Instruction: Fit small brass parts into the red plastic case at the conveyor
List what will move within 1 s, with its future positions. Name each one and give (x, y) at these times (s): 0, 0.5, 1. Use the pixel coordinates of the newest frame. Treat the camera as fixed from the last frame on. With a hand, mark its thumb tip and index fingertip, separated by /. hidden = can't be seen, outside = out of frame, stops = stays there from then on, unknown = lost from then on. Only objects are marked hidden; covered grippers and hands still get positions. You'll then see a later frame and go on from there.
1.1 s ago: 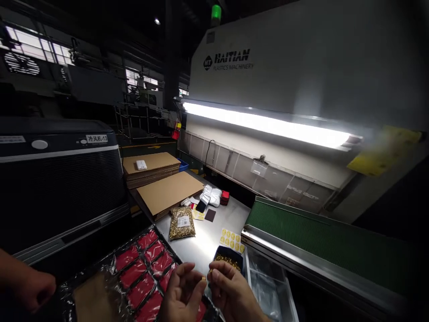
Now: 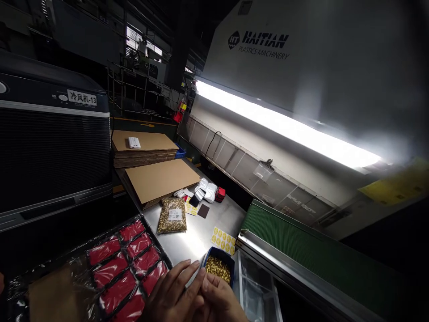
right hand: (206, 285)/(196, 291) (209, 282)/(202, 289) (205, 264)/(198, 277)

